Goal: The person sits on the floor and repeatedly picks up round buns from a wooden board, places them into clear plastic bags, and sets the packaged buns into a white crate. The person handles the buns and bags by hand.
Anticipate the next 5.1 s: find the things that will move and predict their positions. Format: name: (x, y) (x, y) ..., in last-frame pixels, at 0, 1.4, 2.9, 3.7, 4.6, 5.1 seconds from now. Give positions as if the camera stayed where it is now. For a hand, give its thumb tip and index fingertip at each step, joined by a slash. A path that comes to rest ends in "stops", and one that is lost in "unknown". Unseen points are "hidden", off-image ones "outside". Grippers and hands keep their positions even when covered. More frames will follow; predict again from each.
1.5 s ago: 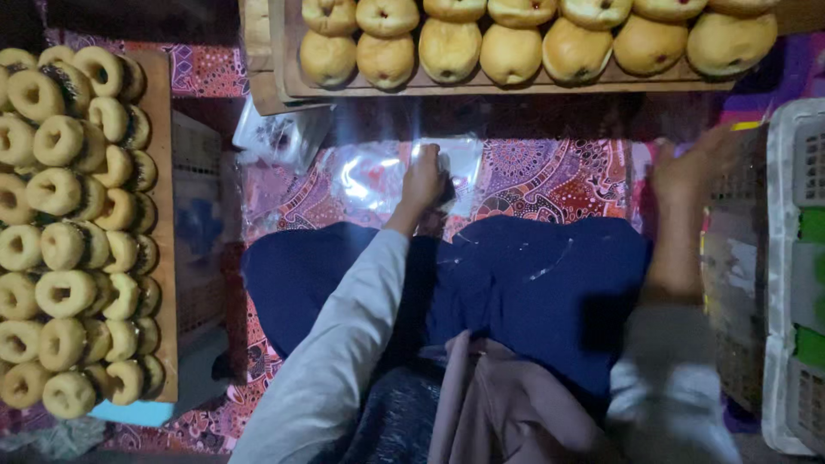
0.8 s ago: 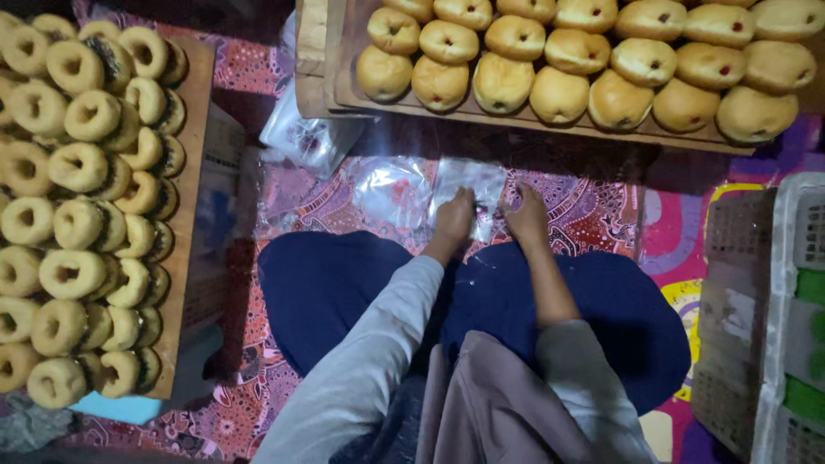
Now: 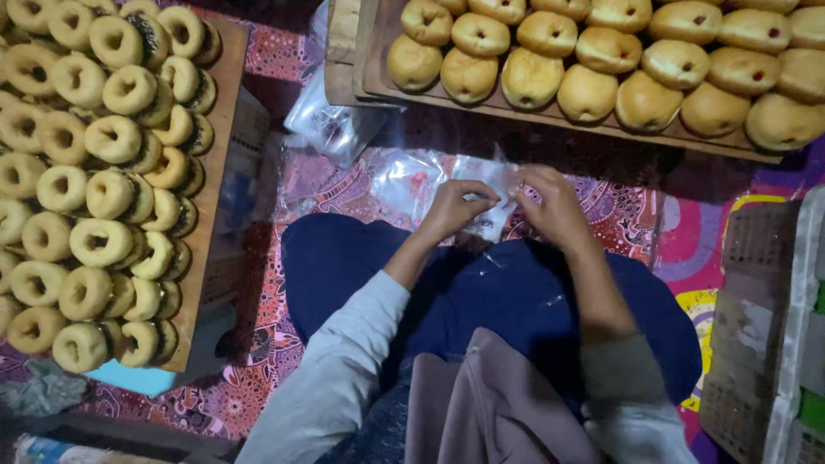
round golden bun: (531, 79) (531, 79) (378, 207) (359, 292) (348, 276) (334, 259)
clear plastic bag: (487, 204) (463, 172) (360, 213) (341, 289) (340, 273) (332, 259)
left hand: (489, 205)/(491, 199) (459, 116)/(456, 115) (393, 246)/(389, 227) (334, 270)/(341, 263) (308, 259)/(327, 257) (298, 270)/(303, 279)
right hand: (508, 194)/(511, 175) (482, 165)/(481, 146) (398, 222)/(395, 191) (388, 214)/(378, 196) (352, 245)/(341, 243) (356, 251)/(369, 255)

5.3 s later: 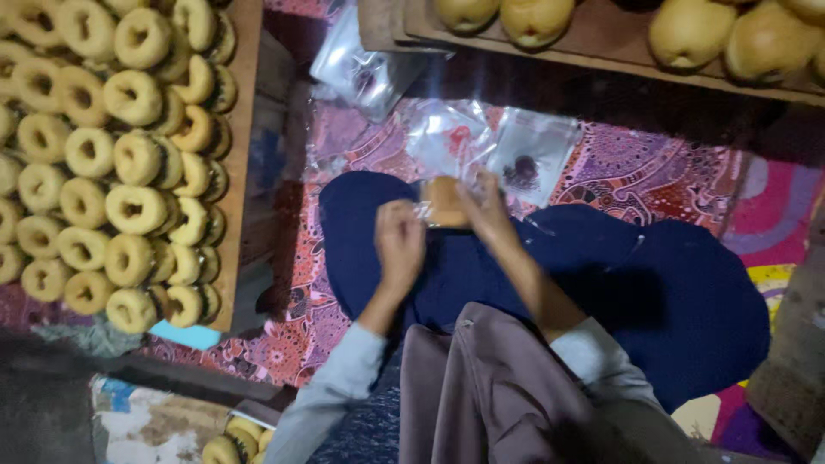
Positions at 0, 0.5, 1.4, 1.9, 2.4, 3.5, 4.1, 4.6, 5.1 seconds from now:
round golden bun: (445, 202) (593, 196) (616, 196) stops
round golden bun: outside outside outside outside hidden outside (499, 113) (443, 155) (362, 300)
clear plastic bag: (442, 202) (593, 196) (616, 196) stops
clear plastic bag: (530, 159) (534, 166) (518, 176) (533, 171) (524, 162) (489, 115) (504, 97) (448, 144) (371, 281)
left hand: (414, 220)/(414, 221) (519, 164)/(524, 154) (516, 155)/(519, 159) (520, 151)/(522, 139) (500, 140)/(490, 106) (469, 89)/(469, 78) (493, 126)/(489, 101) (491, 246)/(475, 195) (355, 254)/(361, 246)
right hand: (465, 191)/(478, 176) (599, 153)/(616, 137) (540, 167)/(539, 152) (547, 165)/(563, 160) (541, 148)/(545, 131) outside (499, 146)/(522, 90) (467, 174)/(469, 118) (379, 274)/(375, 264)

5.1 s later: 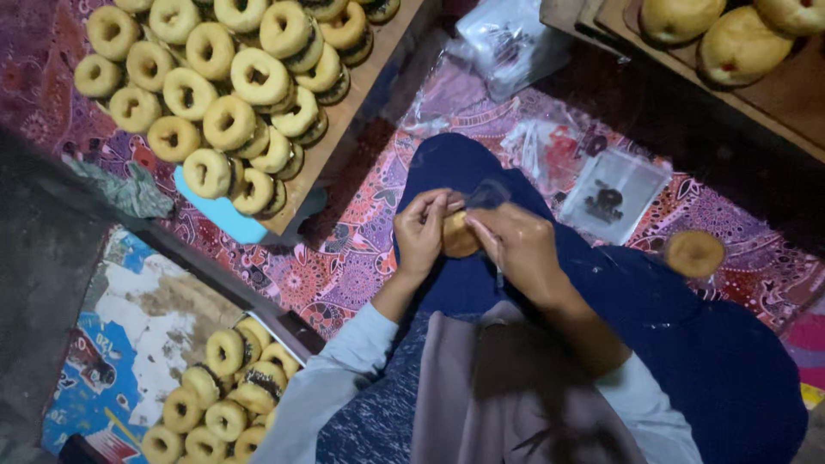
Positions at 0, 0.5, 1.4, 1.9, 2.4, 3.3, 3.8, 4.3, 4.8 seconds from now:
round golden bun: (460, 235) (461, 225) (461, 271) (460, 274) (482, 214) (727, 234) stops
clear plastic bag: (469, 222) (465, 211) (465, 262) (463, 267) (486, 214) (730, 236) stops
clear plastic bag: (612, 196) (612, 196) (612, 196) (612, 196) (612, 196) (636, 178) (644, 180) (657, 183) (681, 118)
left hand: (444, 196)/(451, 191) (441, 207)/(447, 199) (435, 230)/(448, 235) (432, 247)/(437, 252) (444, 218)/(444, 223) (629, 155)/(626, 147) (620, 164)/(627, 158) (621, 165)/(626, 155) (648, 148)/(652, 108)
right hand: (470, 220)/(470, 209) (519, 208)/(517, 186) (500, 244)/(510, 227) (473, 244)/(473, 244) (510, 224)/(513, 230) (654, 164)/(654, 153) (672, 158)/(690, 146) (660, 170)/(667, 160) (666, 145)/(709, 98)

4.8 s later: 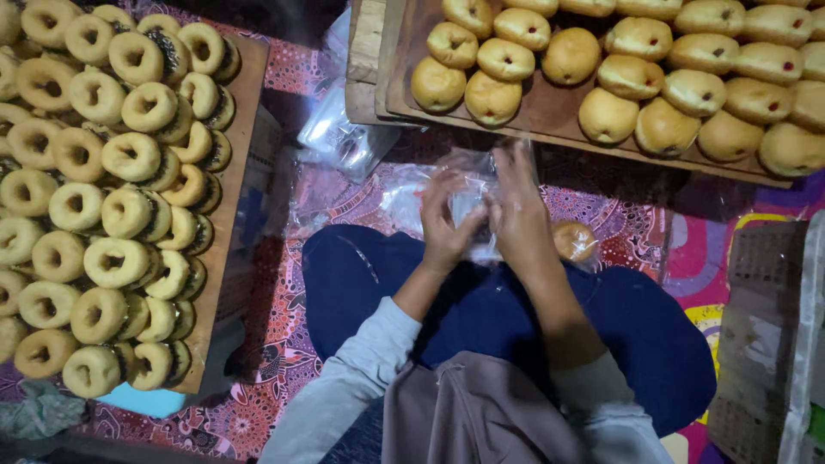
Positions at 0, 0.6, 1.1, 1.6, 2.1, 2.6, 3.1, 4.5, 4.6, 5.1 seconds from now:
round golden bun: (570, 57) (570, 57) (544, 138) (511, 195) (490, 229) (478, 228) (457, 208) (415, 188) (408, 206) (372, 322)
clear plastic bag: (477, 187) (459, 129) (425, 129) (434, 152) (426, 161) (422, 171) (437, 185) (419, 181) (411, 199) (377, 307)
left hand: (481, 205)/(467, 177) (439, 104)/(428, 88) (403, 99)/(414, 98) (412, 131)/(427, 119) (406, 146)/(420, 131) (403, 158)/(417, 150) (425, 185)/(425, 179) (460, 259)/(445, 230) (449, 281)/(432, 237) (357, 277)/(360, 278)
right hand: (494, 198)/(501, 158) (550, 102)/(585, 87) (535, 174)/(575, 146) (505, 224)/(542, 173) (486, 245)/(510, 201) (480, 244)/(484, 197) (464, 235)/(477, 191) (440, 200)/(444, 162) (436, 221)/(436, 179) (394, 297)/(391, 293)

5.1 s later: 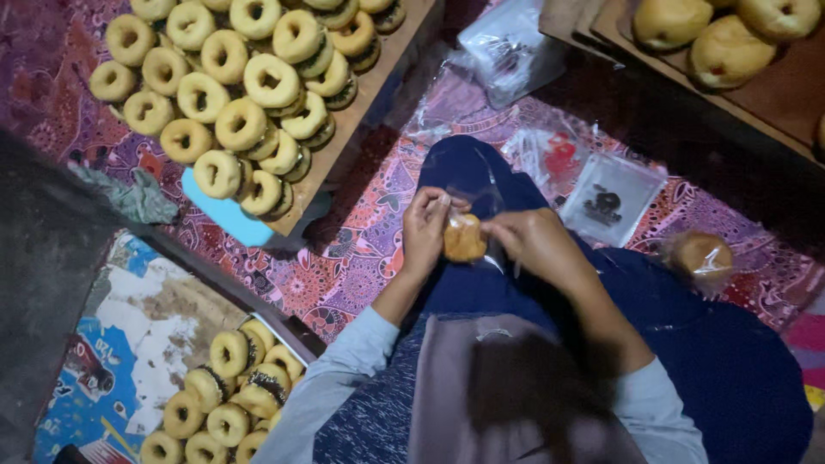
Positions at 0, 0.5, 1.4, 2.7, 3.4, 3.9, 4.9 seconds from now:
round golden bun: hidden hidden hidden hidden hidden (679, 245) outside
round golden bun: (701, 258) (701, 258) (701, 258) (701, 258) (701, 258) (720, 256) outside
round golden bun: (464, 238) (479, 219) (465, 243) (480, 225) (491, 220) (697, 276) outside
clear plastic bag: hidden hidden hidden hidden hidden (679, 245) outside
clear plastic bag: (701, 258) (701, 258) (701, 258) (701, 258) (701, 258) (718, 256) outside
clear plastic bag: (469, 228) (475, 203) (470, 229) (480, 217) (494, 221) (688, 270) outside
left hand: (447, 198)/(449, 200) (441, 196)/(451, 198) (451, 193)/(460, 199) (447, 201)/(460, 205) (458, 219)/(450, 233) (649, 230)/(641, 229) outside
right hand: (487, 226)/(484, 222) (526, 181)/(533, 172) (501, 229)/(507, 221) (513, 199)/(506, 202) (749, 245)/(803, 236) (703, 273)/(704, 264) outside

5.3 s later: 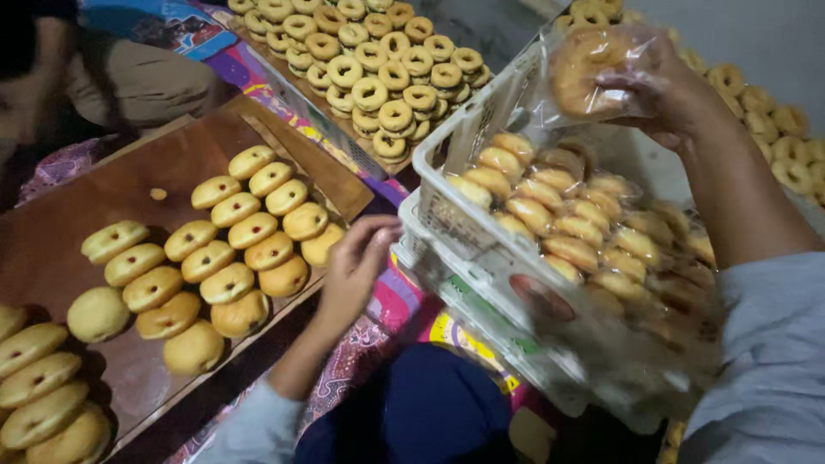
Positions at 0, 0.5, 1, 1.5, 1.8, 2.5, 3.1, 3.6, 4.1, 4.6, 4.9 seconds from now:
round golden bun: (593, 72) (536, 127) (532, 133) (519, 134) (519, 134) (519, 134) hidden hidden hidden hidden hidden
round golden bun: (586, 80) (542, 131) (542, 128) (551, 117) (545, 119) (535, 123) (519, 132) hidden hidden hidden hidden
clear plastic bag: (593, 72) (536, 127) (532, 133) (519, 134) (519, 134) (519, 134) hidden hidden hidden hidden hidden
clear plastic bag: (586, 80) (542, 131) (542, 128) (551, 117) (545, 119) (535, 123) (519, 132) hidden hidden hidden hidden
clear plastic bag: outside outside outside outside outside outside outside outside (282, 450) (296, 455) outside
left hand: (386, 231)/(397, 222) (332, 325)/(337, 324) (367, 320)/(371, 320) (360, 333)/(364, 333) (358, 342)/(361, 344) (356, 351)/(357, 353) (355, 342)/(360, 339) (491, 302)/(473, 263) (267, 442)/(271, 436) (315, 438)/(307, 424) (266, 451)/(226, 451)
right hand: (607, 75)/(622, 32) (529, 149)/(531, 118) (543, 136)/(540, 125) (519, 156)/(515, 141) (534, 128)/(534, 106) (537, 126)/(547, 104) (533, 132)/(537, 104) (388, 362)/(365, 324) (357, 400)/(343, 360) (299, 428)/(293, 392) (285, 456)/(284, 451)

